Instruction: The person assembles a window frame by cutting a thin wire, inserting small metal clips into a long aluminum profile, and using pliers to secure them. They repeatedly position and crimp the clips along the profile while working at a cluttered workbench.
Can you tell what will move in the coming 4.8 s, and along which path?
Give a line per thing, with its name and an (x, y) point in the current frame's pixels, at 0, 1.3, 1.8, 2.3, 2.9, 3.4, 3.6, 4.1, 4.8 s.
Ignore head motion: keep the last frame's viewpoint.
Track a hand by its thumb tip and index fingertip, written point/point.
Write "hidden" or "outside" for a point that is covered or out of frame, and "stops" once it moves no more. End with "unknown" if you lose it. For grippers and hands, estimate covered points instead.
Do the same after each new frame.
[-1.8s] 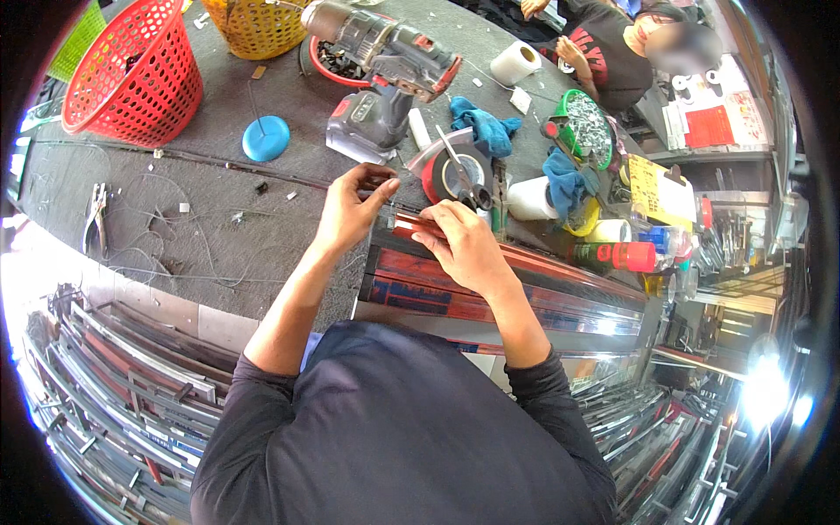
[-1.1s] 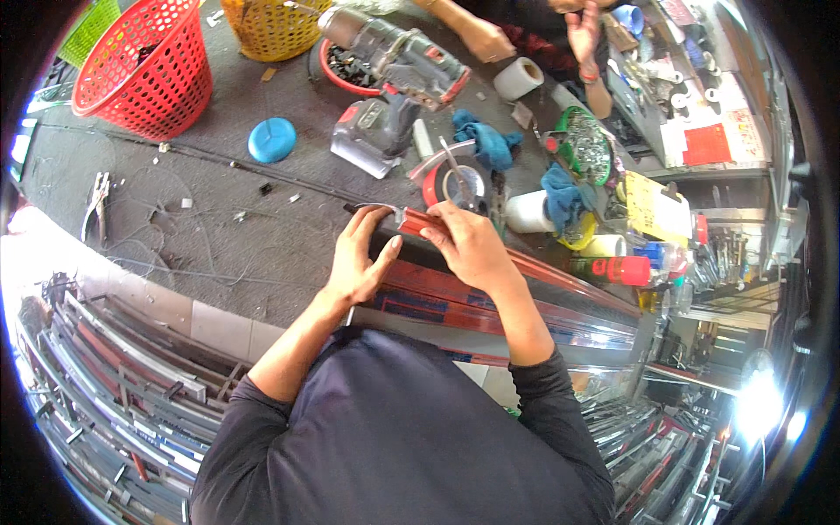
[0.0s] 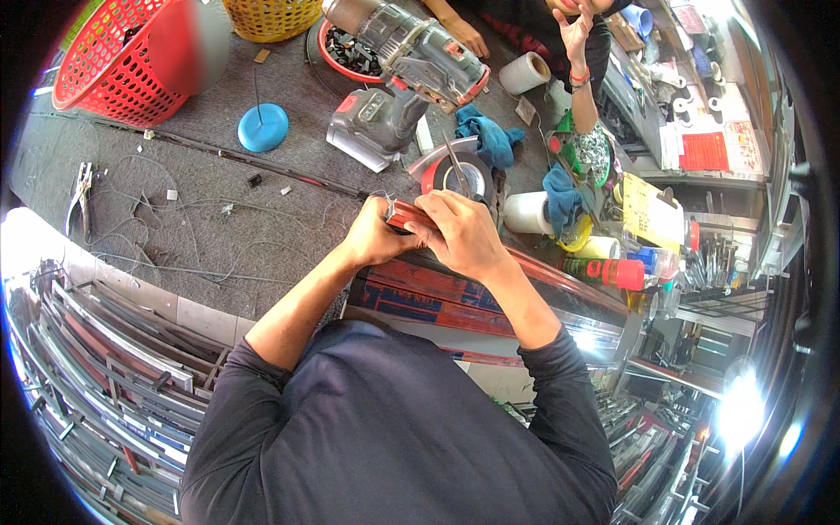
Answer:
long red-brown aluminum profile: (522, 262) (520, 276) (527, 276) (531, 279) (530, 283) (525, 280) (527, 277) (517, 281) (518, 276)
small dark end clip: (388, 209) (385, 218) (346, 193) (368, 209) (301, 194) (283, 201) (276, 204) (336, 235) (342, 241)
thin gray wire: (210, 273) (210, 273) (210, 273) (193, 280) (172, 278) (157, 274) (153, 264) (188, 270) (173, 274)
left hand: (424, 239)/(419, 224) (360, 206)/(343, 190) (354, 203)/(342, 182) (368, 228)/(363, 191) (306, 213)/(289, 186) (299, 234)/(303, 188) (282, 226)/(279, 202) (324, 245)/(319, 237) (316, 248)/(306, 241)
right hand: (407, 227)/(420, 206) (403, 237)/(418, 216) (403, 236)/(419, 215) (411, 237)/(422, 212) (406, 236)/(422, 212) (404, 235)/(415, 218) (407, 230)/(416, 213) (399, 245)/(411, 226) (405, 244)/(413, 225)

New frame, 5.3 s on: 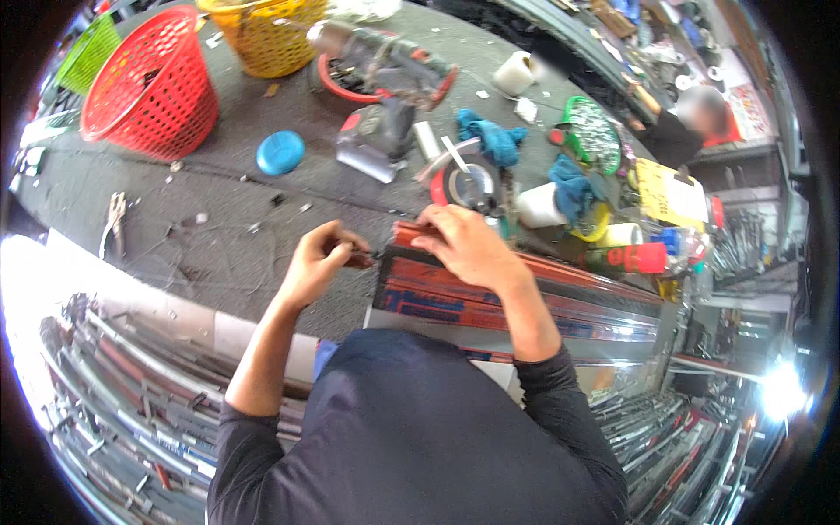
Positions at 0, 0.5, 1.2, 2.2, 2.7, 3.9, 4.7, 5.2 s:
long red-brown aluminum profile: (535, 265) (558, 273) (552, 276) (540, 268) (540, 269) (560, 278) (547, 275) (535, 272)
small dark end clip: (373, 255) hidden hidden (377, 220) (388, 236) (373, 235) (373, 231) (386, 238)
thin gray wire: (217, 278) (216, 278) (189, 268) (202, 278) (207, 283) (203, 275) (196, 279) hidden
left hand: (348, 248)/(348, 253) (353, 251)/(347, 256) (347, 245)/(342, 234) (377, 222)/(381, 218) (382, 253)/(379, 228) (374, 242)/(372, 222) (376, 236)/(374, 217) (389, 252)/(384, 230)
right hand: (417, 244)/(425, 224) (404, 245)/(417, 229) (404, 243)/(410, 225) (413, 247)/(423, 226) (418, 247)/(427, 225) (401, 246)/(413, 229) (398, 249)/(414, 234) (410, 254)/(420, 238)

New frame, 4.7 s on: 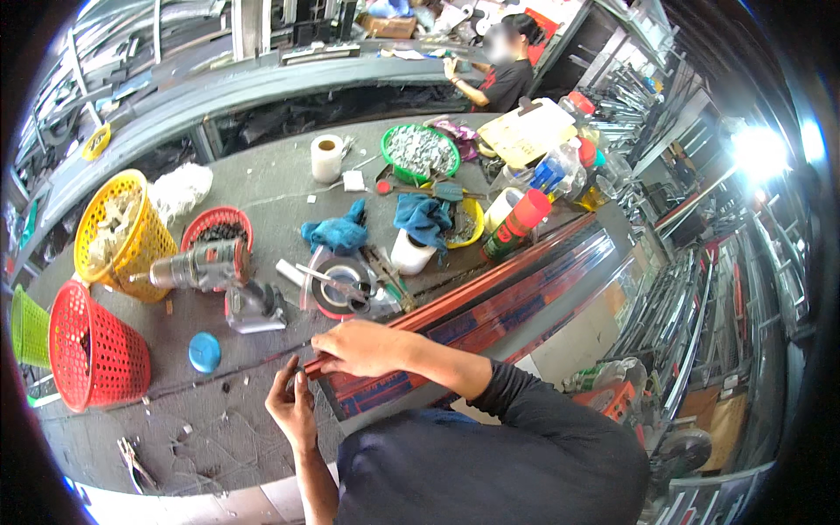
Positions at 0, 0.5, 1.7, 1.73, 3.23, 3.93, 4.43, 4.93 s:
long red-brown aluminum profile: (449, 302) (427, 314) (415, 323) (415, 323) (436, 325) (465, 318) (452, 315) (419, 338)
small dark end clip: (298, 369) (310, 367) (318, 375) (317, 375) (329, 383) (320, 397) (315, 386) (326, 388)
left hand: (302, 371)/(293, 357) (319, 375)/(306, 362) (320, 382)/(316, 371) (320, 383)/(316, 371) (331, 395)/(330, 373) (325, 405)/(326, 389) (322, 393)/(322, 379) (333, 394)/(332, 380)
right hand: (321, 370)/(327, 350) (330, 369)/(331, 351) (338, 377)/(334, 356) (338, 377)/(334, 356) (351, 386)/(341, 368) (338, 403)/(340, 382) (334, 393)/(337, 370) (361, 314)/(375, 307)

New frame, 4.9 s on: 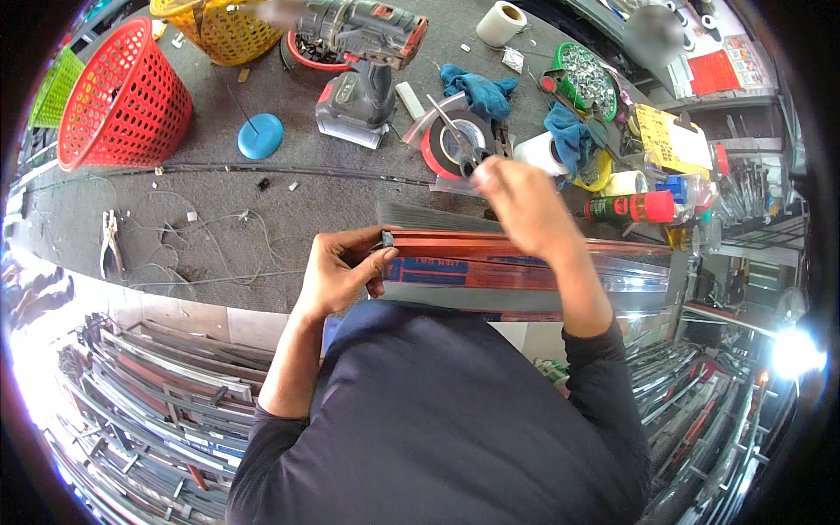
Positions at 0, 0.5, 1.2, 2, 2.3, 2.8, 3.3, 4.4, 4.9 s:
long red-brown aluminum profile: (518, 245) (530, 246) (527, 252) (531, 251) (528, 253) (531, 255) (531, 253) (487, 255) (533, 228)
small dark end clip: (387, 239) (402, 238) (414, 245) (419, 240) (416, 243) (421, 246) (423, 253) (390, 253) (377, 210)
green-handled pliers: (503, 142) (516, 175) (485, 176) (432, 180) (436, 189) (436, 207) (465, 218) (405, 209) (557, 135)
left hand: (393, 250)/(397, 233) (407, 254)/(409, 230) (420, 265)/(397, 195) (425, 263)/(387, 206) (425, 267)/(385, 205) (426, 265)/(386, 206) (425, 267)/(384, 207) (408, 266)/(366, 212) (386, 222)/(374, 213)
right hand: (478, 183)/(488, 186) (505, 184)/(532, 177) (534, 194)/(520, 158) (492, 201)/(458, 171) (502, 209)/(464, 177) (500, 217)/(471, 186) (514, 222)/(485, 187) (495, 234)/(475, 192) (566, 147)/(559, 160)

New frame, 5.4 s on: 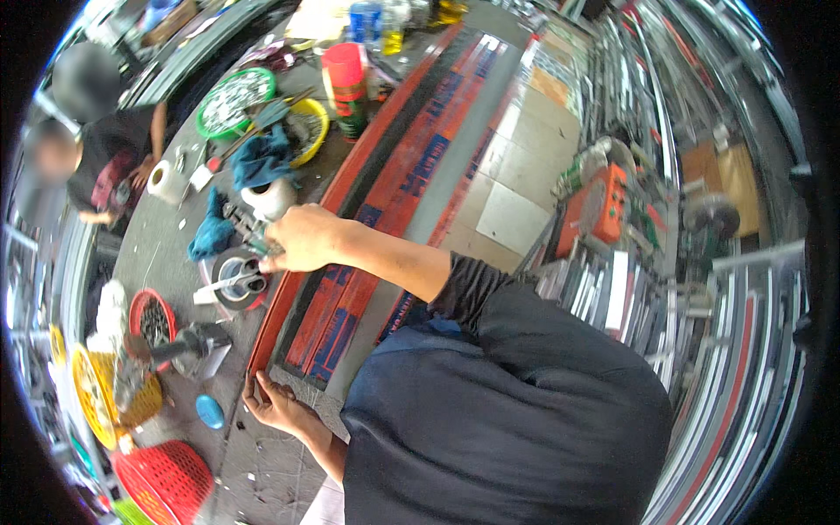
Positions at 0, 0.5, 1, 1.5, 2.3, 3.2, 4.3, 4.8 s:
green-handled pliers: (252, 231) (272, 243) (253, 236) (253, 236) (253, 236) hidden hidden hidden
thin gray wire: (286, 485) (287, 485) (289, 485) (288, 479) (268, 460) hidden hidden hidden
left hand: (256, 373)/(251, 372) (271, 362)/(266, 359) (261, 352)/(269, 348) (263, 367)/(262, 371) (245, 447)/(243, 451) (373, 255)/(357, 243) (493, 62)/(481, 49) (479, 44)/(459, 32)
right hand: (267, 272)/(285, 244) (301, 285)/(308, 253) (294, 269)/(300, 237) (301, 270)/(307, 241) (309, 255)/(313, 234) (355, 214)/(352, 196) (492, 48)/(489, 43) (493, 36)/(493, 34)

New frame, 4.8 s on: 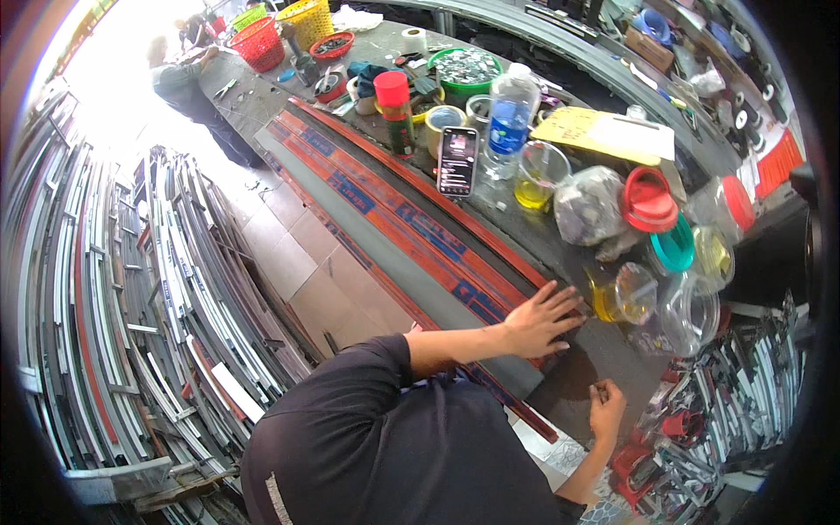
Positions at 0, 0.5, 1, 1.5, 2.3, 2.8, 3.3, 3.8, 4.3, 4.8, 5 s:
long red profile with blue-printed film: (394, 291) (394, 291) (394, 291) (394, 291) (394, 291) (442, 348) (411, 317) (400, 300) (395, 293) (389, 286) (413, 307)
left hand: (565, 347)/(584, 317) (550, 337)/(573, 308) (557, 339)/(582, 319) (594, 493)/(664, 434) (498, 383)/(545, 305) (452, 313)/(444, 284) (511, 313)/(499, 272) unknown
right hand: (593, 389)/(599, 390) (648, 427)/(649, 427) (647, 430)/(655, 427) (547, 397)/(553, 388) (548, 398)/(553, 389) (559, 444)/(563, 456) (551, 440)/(545, 452) (554, 432)/(547, 447) (539, 415)/(535, 430) (520, 401)/(517, 415) (512, 397)/(509, 408)

